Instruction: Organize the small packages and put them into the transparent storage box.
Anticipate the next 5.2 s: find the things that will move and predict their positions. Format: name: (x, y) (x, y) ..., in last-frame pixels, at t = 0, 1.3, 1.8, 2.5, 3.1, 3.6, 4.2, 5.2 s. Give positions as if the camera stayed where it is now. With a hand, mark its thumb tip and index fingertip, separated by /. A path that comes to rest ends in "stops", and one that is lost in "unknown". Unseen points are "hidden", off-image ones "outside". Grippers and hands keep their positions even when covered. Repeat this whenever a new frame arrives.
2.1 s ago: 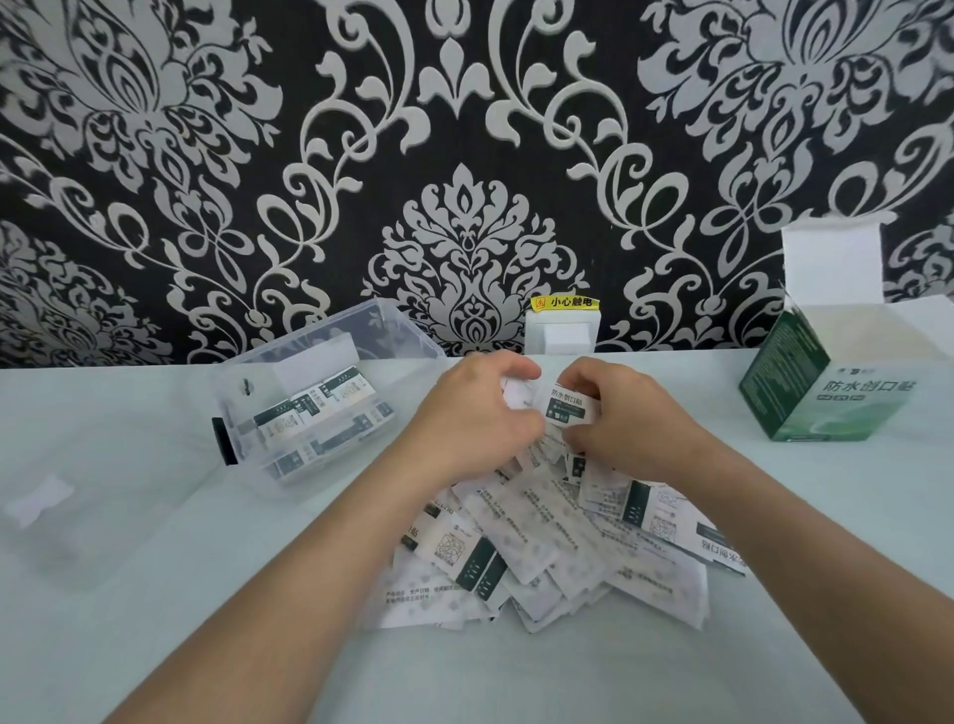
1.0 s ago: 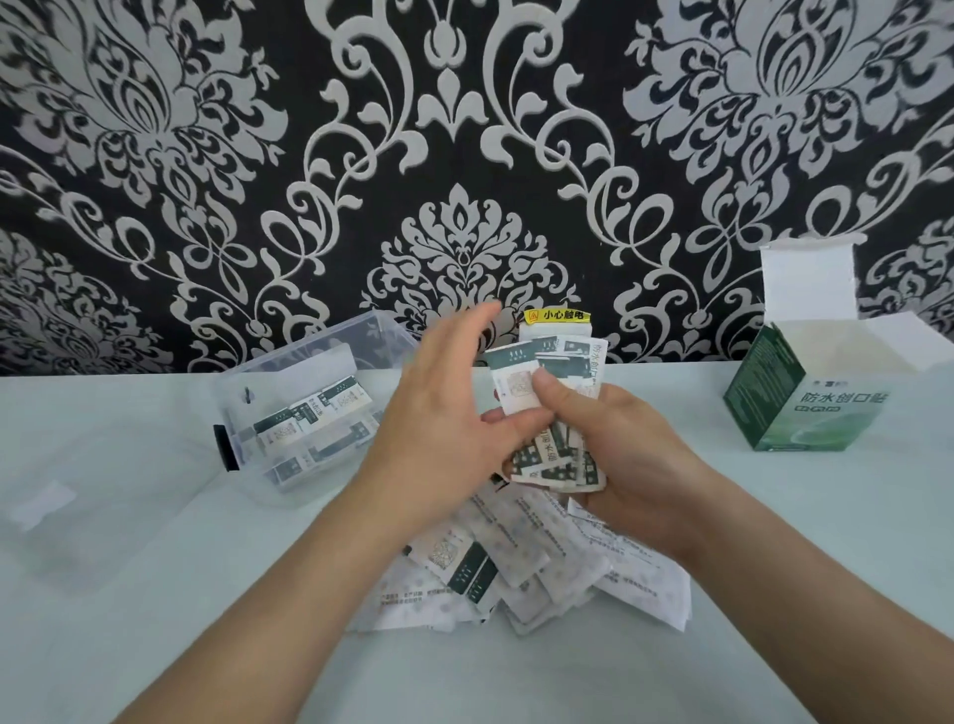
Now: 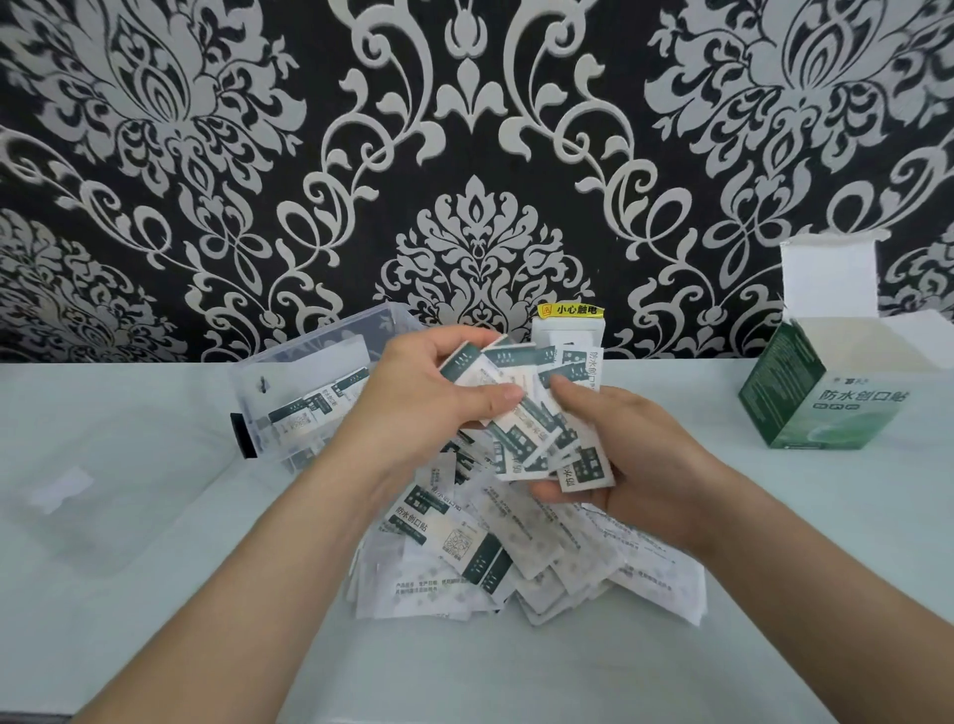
stack of green-and-white bandage packets: (534, 412) (547, 435) (522, 426) (553, 413) (527, 399) (359, 316) (373, 390) (384, 404)
left hand: (519, 401)/(513, 343) (554, 366)/(549, 395) (506, 360)/(527, 386) (596, 489)/(588, 337) (574, 463)/(553, 348) (332, 381)/(372, 382) (344, 405)/(382, 406) (332, 409)/(370, 414)
right hand: (546, 376)/(512, 401) (533, 430)/(516, 427) (478, 479)/(527, 455) (545, 408)/(508, 405) (533, 397)/(492, 389) (365, 346)/(374, 328) (376, 382)/(379, 378) (412, 398)/(392, 394)

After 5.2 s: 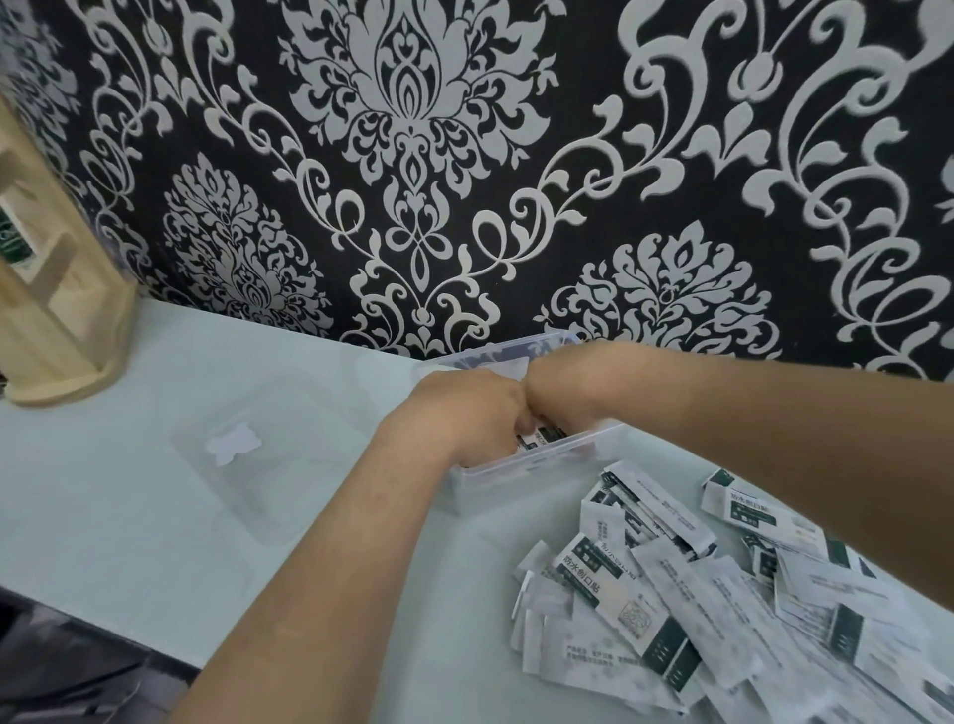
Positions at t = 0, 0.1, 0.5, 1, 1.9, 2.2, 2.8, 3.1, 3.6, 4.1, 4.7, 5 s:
stack of green-and-white bandage packets: (537, 433) (537, 432) (539, 428) (512, 411) stops
stack of white bandage packets: hidden hidden hidden hidden (826, 585) (851, 593) (839, 516) (791, 535) (862, 489) (829, 557) (885, 607) outside
left hand: (501, 430)/(528, 441) (501, 427)/(526, 440) (504, 426)/(522, 435) (675, 559)/(726, 583) (879, 672)/(807, 536) (815, 617)/(803, 567) (820, 711)/(792, 669) (772, 629)/(780, 634) (714, 505)/(769, 498) (811, 461)/(799, 475) (928, 713)/(910, 495) outside/(924, 642)
right hand: (572, 436)/(550, 425) (576, 446)/(545, 423) (559, 418)/(555, 413) (735, 518)/(732, 518) (775, 558)/(769, 555) (803, 542)/(769, 532) (854, 549)/(822, 542) (826, 570)/(779, 535) (868, 518)/(812, 469) (835, 529)/(778, 556) (845, 598)/(825, 586) (909, 653)/(897, 605)

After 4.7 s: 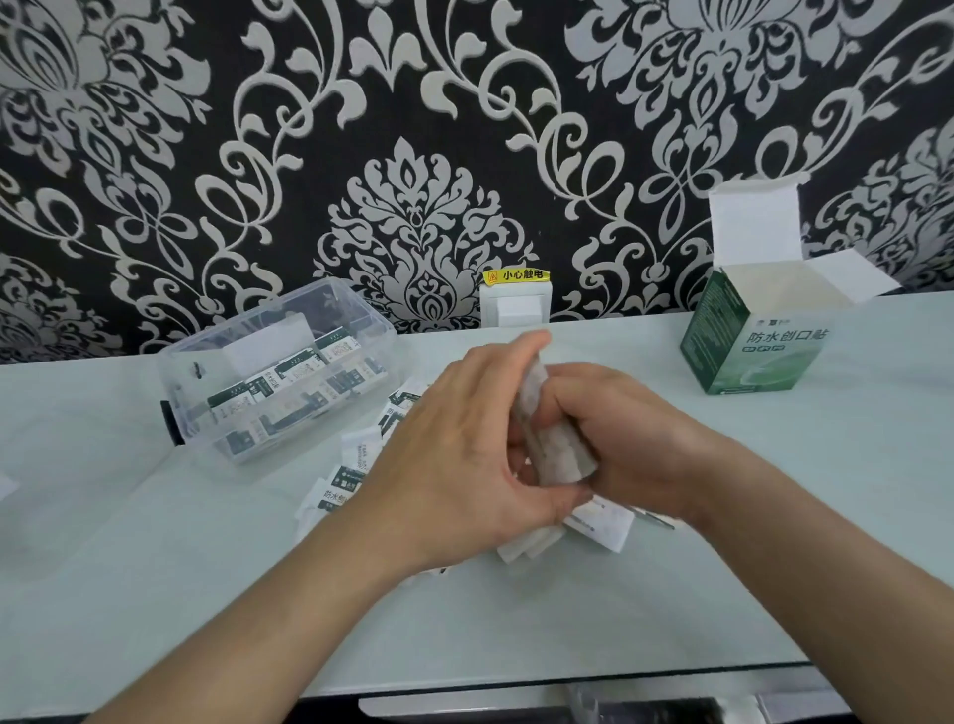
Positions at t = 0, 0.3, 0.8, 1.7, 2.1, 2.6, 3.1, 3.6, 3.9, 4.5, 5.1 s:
stack of white bandage packets: (552, 425) (647, 400) (663, 370) (640, 372) (658, 365) (594, 427) (550, 381) (531, 393) (516, 387) (455, 361) (237, 317)
left hand: (587, 493)/(553, 329) (620, 511)/(626, 444) (554, 392)/(553, 407) (567, 440)/(552, 432) (525, 365)/(526, 386) (637, 521)/(616, 306) (569, 447)/(581, 323) (500, 387)/(531, 353) (497, 378)/(516, 357) (530, 454)/(498, 276) (343, 376)/(311, 252)
right hand: (531, 430)/(506, 425) (603, 456)/(604, 423) (614, 386)/(610, 395) (620, 386)/(600, 393) (634, 293)/(579, 342) (525, 405)/(529, 423) (516, 428)/(509, 403) (519, 358)/(498, 392) (523, 356)/(488, 385) (453, 352)/(435, 367) (264, 315)/(270, 319)

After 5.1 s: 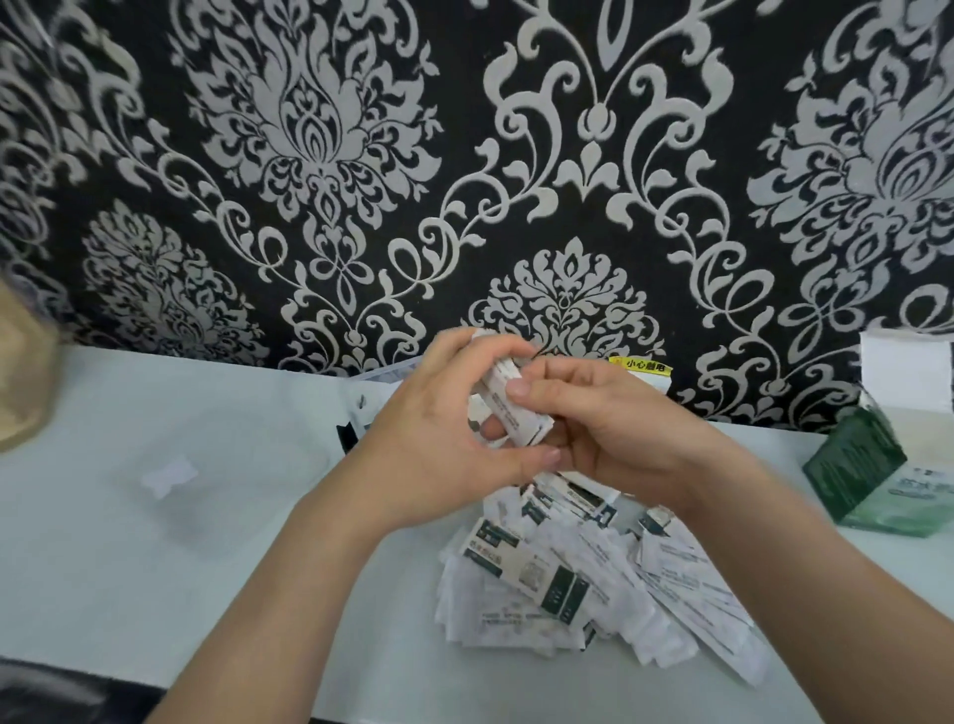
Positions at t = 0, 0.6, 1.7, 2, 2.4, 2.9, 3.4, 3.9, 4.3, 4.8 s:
stack of white bandage packets: (510, 396) (390, 421) (385, 432) stops
stack of white bandage packets with green ends: hidden hidden hidden hidden (512, 543) (513, 557) (511, 462) (632, 506) (640, 514) (682, 491)
left hand: (568, 456)/(548, 344) (366, 389)/(369, 372) (441, 412)/(468, 411) (517, 626)/(518, 506) (487, 600)/(488, 488) (500, 605)/(486, 546) (486, 469)/(518, 455) (674, 585)/(668, 398) (668, 577)/(688, 451) (646, 622)/(617, 521)
right hand: (509, 392)/(489, 387) (389, 442)/(414, 425) (459, 386)/(455, 411) (522, 556)/(524, 513) (543, 569)/(537, 522) (541, 552)/(523, 489) (545, 496)/(533, 448) (617, 465)/(588, 463) (612, 490)/(595, 486) (660, 478)/(635, 453)

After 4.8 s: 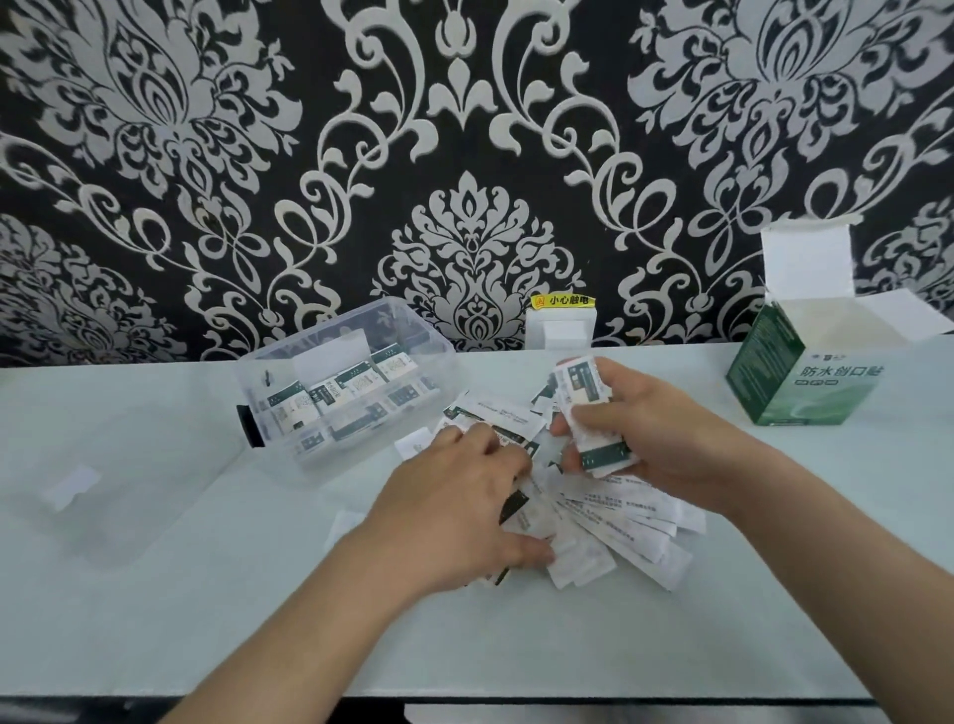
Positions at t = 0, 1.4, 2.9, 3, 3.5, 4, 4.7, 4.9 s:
stack of white bandage packets with green ends: (592, 415) (579, 437) (566, 442) (558, 444) (638, 406) (648, 424) (603, 445) (613, 448)
left hand: (562, 548)/(535, 456) (537, 504)/(523, 476) (624, 534)/(583, 352) (595, 505)/(579, 356) (594, 464)/(576, 368) (587, 470)/(583, 468) (578, 410)/(573, 362) (675, 510)/(612, 349)
right hand: (569, 406)/(544, 385) (559, 417)/(540, 420) (524, 411)/(514, 443) (523, 420)/(498, 432) (620, 402)/(593, 405) (633, 427)/(629, 442) (586, 421)/(560, 435) (581, 436)/(564, 437)

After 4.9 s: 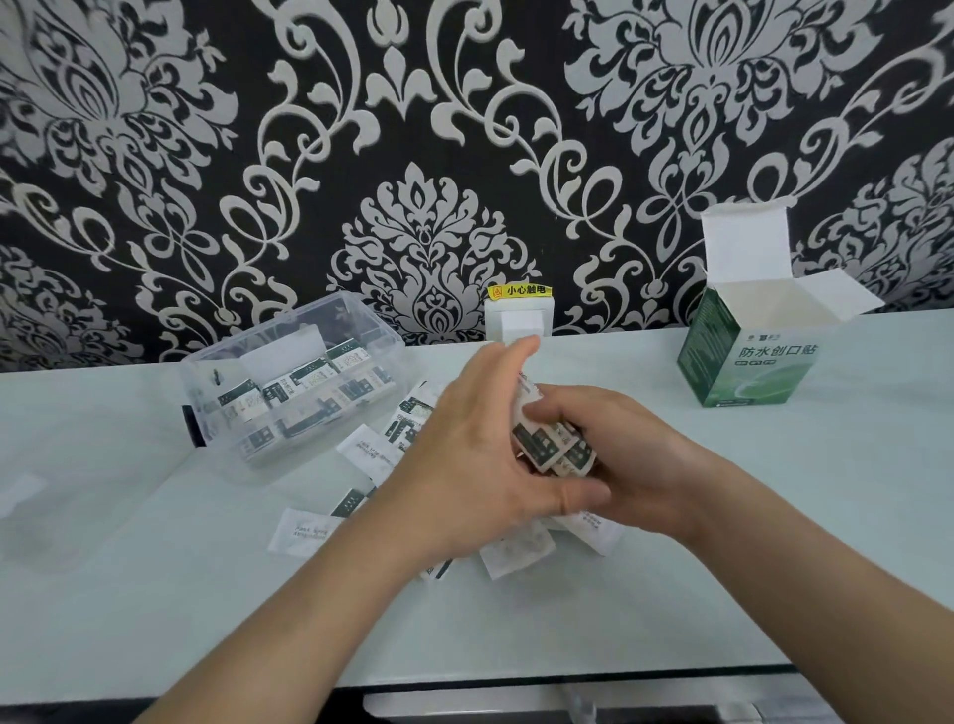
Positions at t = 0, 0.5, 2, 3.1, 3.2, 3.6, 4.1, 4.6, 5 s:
stack of white bandage packets with green ends: (549, 433) (522, 417) (504, 414) (485, 442) (486, 437) (469, 416) (465, 411) (277, 325) (260, 351)
left hand: (605, 491)/(548, 335) (592, 449)/(546, 357) (559, 486)/(538, 313) (476, 421)/(480, 388) (474, 409)/(487, 371) (523, 514)/(486, 302) (526, 487)/(501, 371) (346, 371)/(283, 272) (227, 359)/(221, 320)
right hand: (521, 422)/(501, 423) (525, 435)/(491, 421) (494, 402)/(477, 411) (490, 444)/(449, 445) (495, 438)/(466, 452) (460, 420)/(441, 411) (455, 401)/(426, 417) (253, 325)/(266, 320) (272, 381)/(283, 359)

